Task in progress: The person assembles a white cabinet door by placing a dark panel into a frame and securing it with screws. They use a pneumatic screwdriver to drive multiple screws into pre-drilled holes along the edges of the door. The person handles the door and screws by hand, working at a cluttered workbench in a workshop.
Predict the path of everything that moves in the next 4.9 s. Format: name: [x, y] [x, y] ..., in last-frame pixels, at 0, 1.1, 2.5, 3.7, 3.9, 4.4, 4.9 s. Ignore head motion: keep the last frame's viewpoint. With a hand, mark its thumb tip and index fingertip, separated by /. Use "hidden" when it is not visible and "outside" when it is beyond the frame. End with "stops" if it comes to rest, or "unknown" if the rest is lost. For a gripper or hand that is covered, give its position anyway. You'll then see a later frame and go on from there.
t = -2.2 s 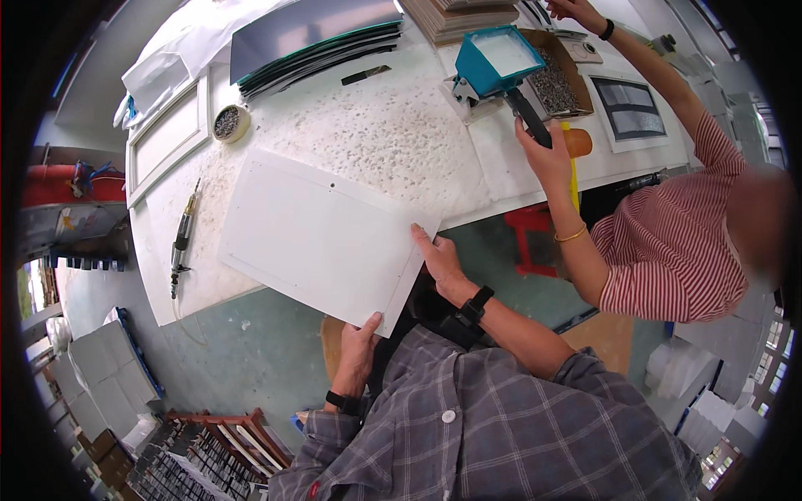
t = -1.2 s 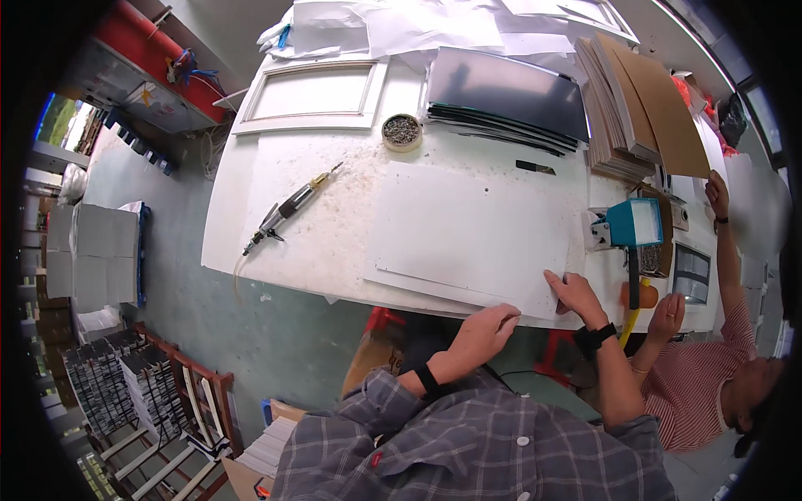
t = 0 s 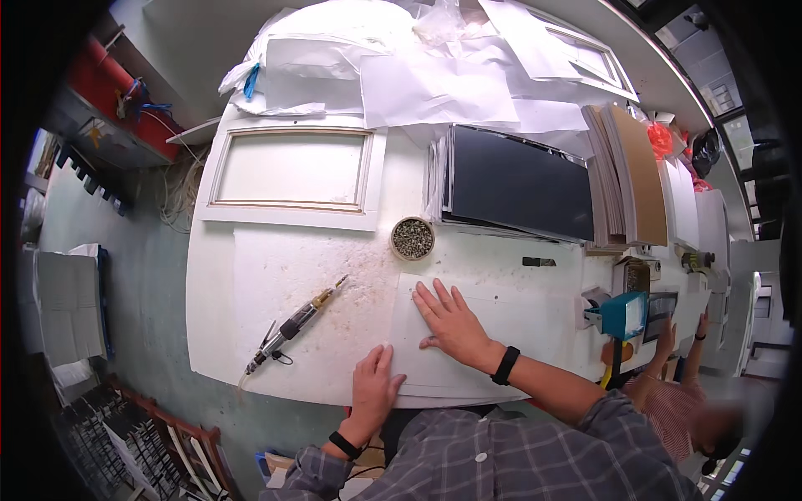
white panel with drilled holes: [482, 336] [467, 337] [470, 342] [479, 349] [486, 349] [489, 358] [490, 360]
left hand: [403, 380]/[397, 350] [382, 378]/[367, 339] [393, 378]/[381, 339] [412, 412]/[402, 395] [423, 416]/[410, 400] [436, 419]/[431, 405] [438, 417]/[433, 406]
right hand: [423, 347]/[417, 294] [405, 346]/[401, 294] [456, 361]/[464, 307] [478, 394]/[460, 402] [481, 397]/[464, 402] [474, 413]/[460, 407] [468, 411]/[460, 403]

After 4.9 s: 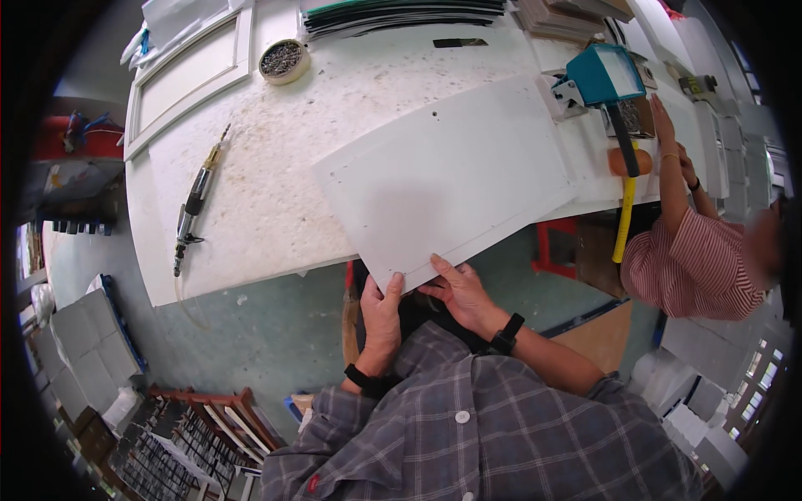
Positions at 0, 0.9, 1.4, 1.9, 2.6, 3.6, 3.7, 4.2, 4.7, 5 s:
white panel with drilled holes: [445, 179] [411, 199] [418, 181] [421, 172] [436, 174] [436, 174] [436, 172] [436, 171] [407, 172] [391, 173]
left hand: [396, 273]/[393, 263] [372, 293]/[371, 282] [404, 280]/[403, 270] [414, 278]/[414, 269] [371, 268]/[368, 259] [380, 270]/[375, 256] [381, 269]/[374, 254] [356, 262]/[357, 259] [331, 260]/[336, 267] [315, 267]/[322, 267]
right hand: [436, 256]/[428, 252] [419, 277]/[414, 271] [435, 274]/[432, 264] [441, 272]/[437, 261] [476, 280]/[471, 265] [475, 277]/[472, 266] [475, 276]/[472, 265] [472, 273]/[464, 271] [424, 284]/[420, 309] [392, 300]/[411, 315]

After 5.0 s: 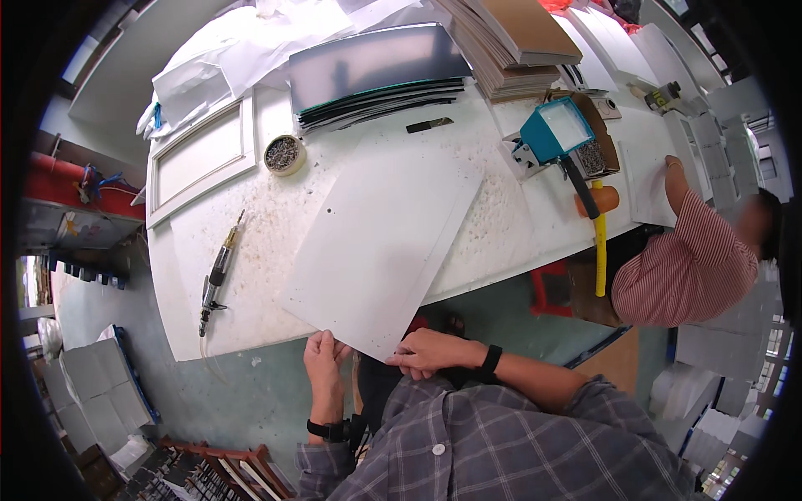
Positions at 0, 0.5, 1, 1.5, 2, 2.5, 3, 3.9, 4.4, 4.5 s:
white panel with drilled holes: [382, 248] [350, 243] [345, 242] [350, 237] [352, 245] [349, 230] [365, 195] [351, 217] [353, 233] [350, 232]
thin white paper sheet: hidden [282, 44] [282, 44] [282, 44] [282, 44] [282, 44] [282, 44] [288, 43] [287, 34] [269, 35]
left hand: [324, 331]/[330, 330] [287, 313]/[290, 303] [348, 295]/[315, 262] [345, 299]/[319, 250] [347, 311]/[321, 255] [324, 299]/[302, 259] [260, 143]/[255, 148] [263, 75]/[237, 61] [252, 63]/[256, 58] [228, 51]/[231, 50]
right hand: [390, 356]/[408, 367] [362, 237]/[355, 200] [349, 241]/[339, 187] [356, 252]/[346, 186] [364, 250]/[360, 182] [370, 256]/[360, 205] [379, 265]/[374, 229] [403, 258]/[391, 235] [418, 243]/[406, 225] [418, 242]/[407, 224]

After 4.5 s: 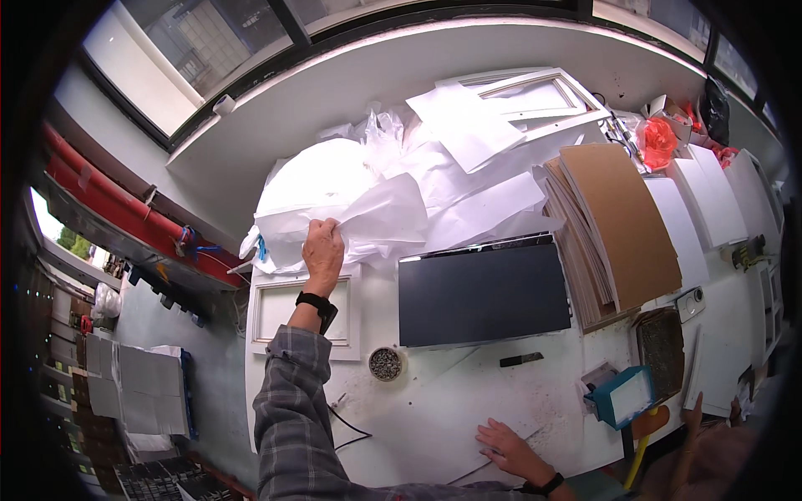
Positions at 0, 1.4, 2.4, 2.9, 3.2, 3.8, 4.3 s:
white panel with drilled holes: [432, 436] [398, 450] [414, 451] [423, 446] [426, 445] stops
thin white paper sheet: [376, 218] [396, 499] [340, 465] [351, 439] [354, 438] [357, 443] [369, 493]
left hand: [332, 228]/[336, 224] outside/[378, 493] [343, 470]/[335, 461] [351, 442]/[348, 437] [354, 441]/[349, 438] [358, 454]/[358, 441] [366, 485]/[372, 476]
right hand: [483, 454]/[479, 438] outside/[386, 498] [424, 458]/[418, 450] [429, 459]/[423, 457] stops

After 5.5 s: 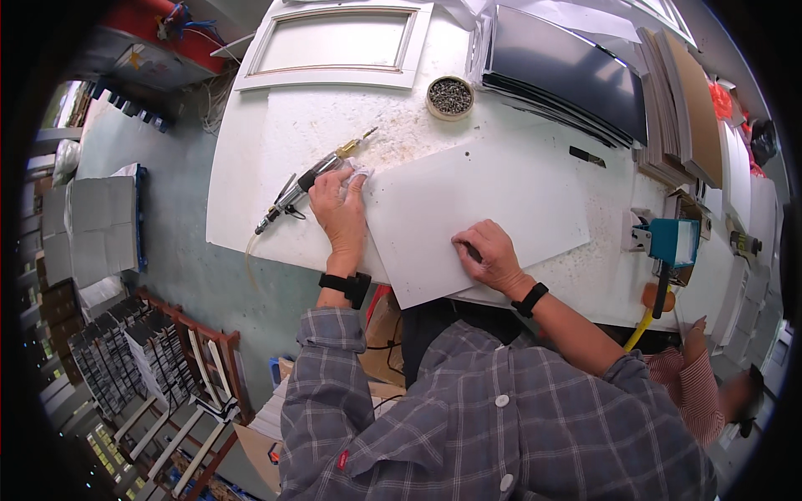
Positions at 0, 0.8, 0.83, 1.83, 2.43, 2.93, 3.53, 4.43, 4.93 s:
thin white paper sheet: [358, 173] [346, 335] [344, 334] hidden hidden hidden hidden hidden hidden
handful of small screws: hidden hidden hidden hidden hidden hidden hidden [335, 204] [323, 234]
left hand: [367, 185]/[357, 177] [352, 335]/[346, 329] [346, 333]/[340, 328] [405, 246]/[378, 218] [462, 115]/[468, 107] [477, 116]/[480, 108] [480, 99]/[483, 95] [330, 202]/[340, 198] [317, 233]/[323, 229]
right hand: [464, 245]/[461, 241] [464, 244]/[460, 241] [464, 244]/[461, 241] [557, 257]/[576, 240] [558, 248]/[567, 226] [553, 214]/[551, 195] [553, 178]/[545, 155] [346, 157]/[329, 136] [329, 197]/[297, 181]

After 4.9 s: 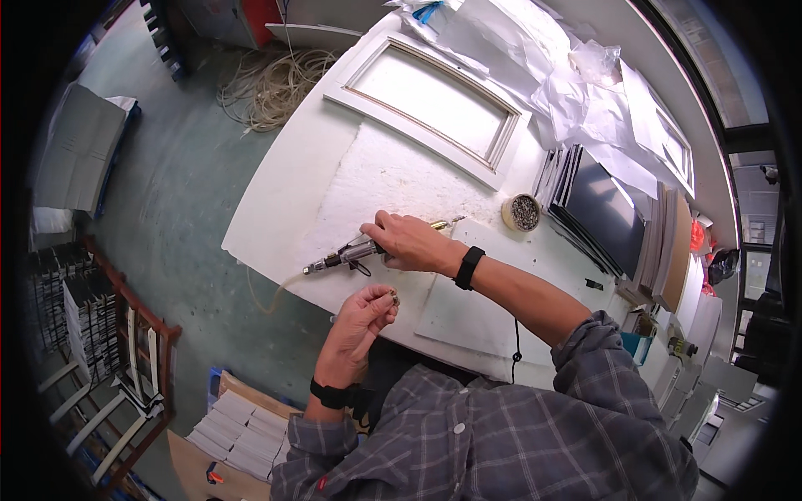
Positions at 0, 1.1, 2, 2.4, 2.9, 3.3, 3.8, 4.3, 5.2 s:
pneumatic screwdriver: [376, 244] [615, 297] [585, 356] [551, 361] [535, 386] [606, 396] [607, 362] [604, 356] [547, 373]
translucent air hose: [266, 307] [557, 263] [535, 387] [442, 114] [116, 67] [530, 209] [605, 323] [608, 312] [491, 317]
handful of small screws: [393, 299] [520, 301] [520, 301] [520, 301] [520, 301] [520, 301] [520, 301] [520, 301] hidden
left hand: [387, 296]/[391, 293] [514, 303]/[522, 296] [494, 317]/[505, 308] [276, 287]/[256, 268] [152, 115]/[132, 93] [488, 197]/[508, 184] [505, 298]/[514, 289] [519, 294]/[521, 290] [439, 336]/[441, 326]
right hand: [388, 257]/[365, 229] [594, 295]/[599, 285] [598, 341]/[599, 333] [550, 349]/[555, 333] [553, 383]/[561, 361] [630, 398]/[634, 383] [622, 355]/[621, 343] [619, 349]/[618, 337] [566, 358]/[566, 345]

